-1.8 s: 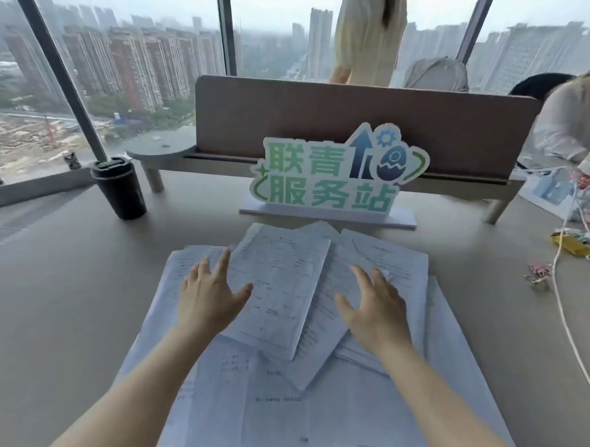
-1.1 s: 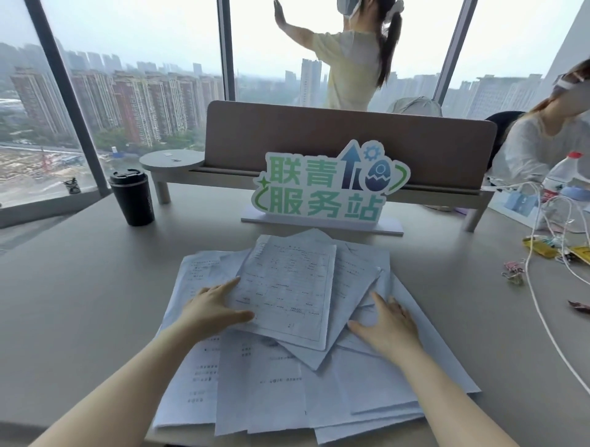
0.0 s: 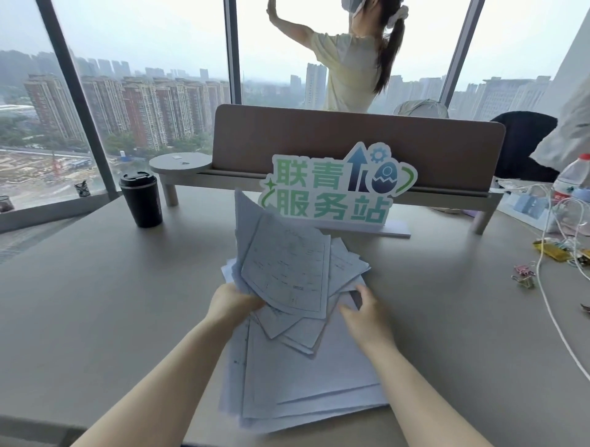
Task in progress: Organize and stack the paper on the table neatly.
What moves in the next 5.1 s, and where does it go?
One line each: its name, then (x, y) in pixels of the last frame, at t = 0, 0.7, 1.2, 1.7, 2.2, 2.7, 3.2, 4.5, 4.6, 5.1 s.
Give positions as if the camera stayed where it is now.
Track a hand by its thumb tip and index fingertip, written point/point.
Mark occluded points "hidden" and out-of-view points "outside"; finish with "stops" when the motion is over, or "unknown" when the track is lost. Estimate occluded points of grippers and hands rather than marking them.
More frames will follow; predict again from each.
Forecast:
stack of white printed papers: (300, 318) (304, 290) (315, 317) (318, 328) (316, 334) (313, 333) (312, 335) (314, 212) (317, 178) (309, 234)
left hand: (268, 300)/(259, 296) (261, 302)/(262, 295) (245, 289)/(251, 287) (226, 272)/(238, 292) (238, 286)/(247, 297) (243, 279)/(256, 294) (258, 300)/(259, 295) (260, 216)/(254, 203) (262, 190)/(257, 179) (277, 249)/(267, 234)
right hand: (339, 304)/(348, 286) (360, 278)/(369, 276) (386, 278)/(387, 278) (380, 291)/(378, 291) (370, 296)/(371, 291) (362, 306)/(359, 297) (347, 301)/(350, 294) (368, 219)/(369, 199) (373, 196)/(374, 176) (354, 229)/(361, 212)

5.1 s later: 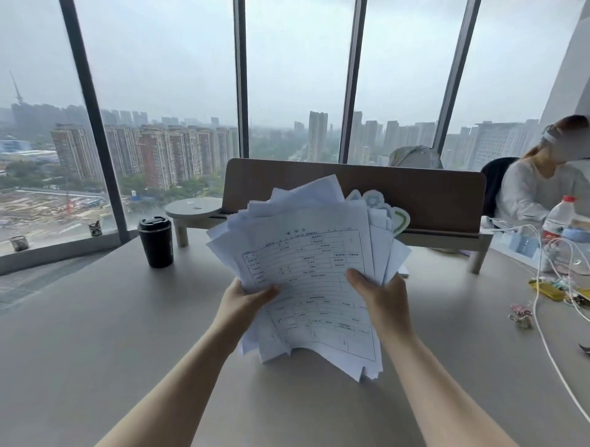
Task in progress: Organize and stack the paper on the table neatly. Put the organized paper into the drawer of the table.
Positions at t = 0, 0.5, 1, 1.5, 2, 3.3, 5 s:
stack of white printed papers: (309, 277) (316, 286) (304, 299) (304, 307) (311, 316) (309, 326) outside
left hand: (280, 290)/(271, 276) (273, 287)/(265, 295) (288, 264)/(271, 268) (252, 291)/(240, 277) (253, 308)/(246, 308) (249, 308)/(246, 301) outside
right hand: (349, 272)/(355, 256) (357, 287)/(371, 267) (365, 290)/(370, 292) (377, 296)/(374, 289) (374, 314)/(381, 296) (374, 333)/(367, 329) outside

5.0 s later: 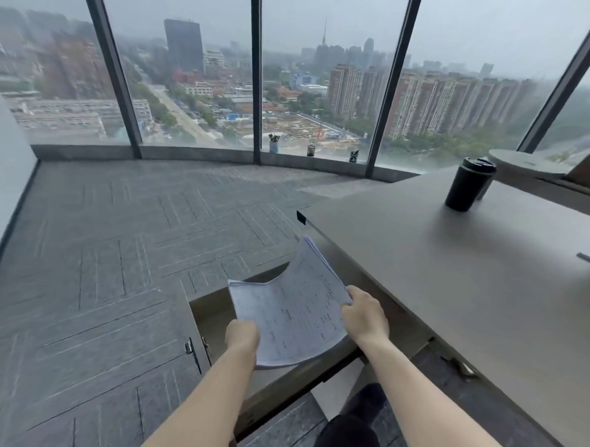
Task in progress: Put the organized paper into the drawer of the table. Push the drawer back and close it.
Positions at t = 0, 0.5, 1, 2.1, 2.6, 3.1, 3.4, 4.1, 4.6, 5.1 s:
stack of white printed papers: (293, 315) (273, 321) (272, 324) (271, 348) (271, 348) (271, 348) (271, 348) (271, 348) hidden hidden
beige desk drawer: (281, 346) (281, 346) (281, 346) (273, 336) (280, 334) (296, 323) (304, 314) (323, 298) (328, 299) (329, 295)
right hand: (353, 308)/(340, 307) (328, 309)/(317, 310) (326, 313)/(316, 298) (202, 440)/(224, 408) (230, 424)/(244, 420) (278, 389)/(287, 399) (304, 370)/(314, 386) (349, 337)/(386, 332) (363, 330)/(379, 330) (370, 329)/(381, 335)

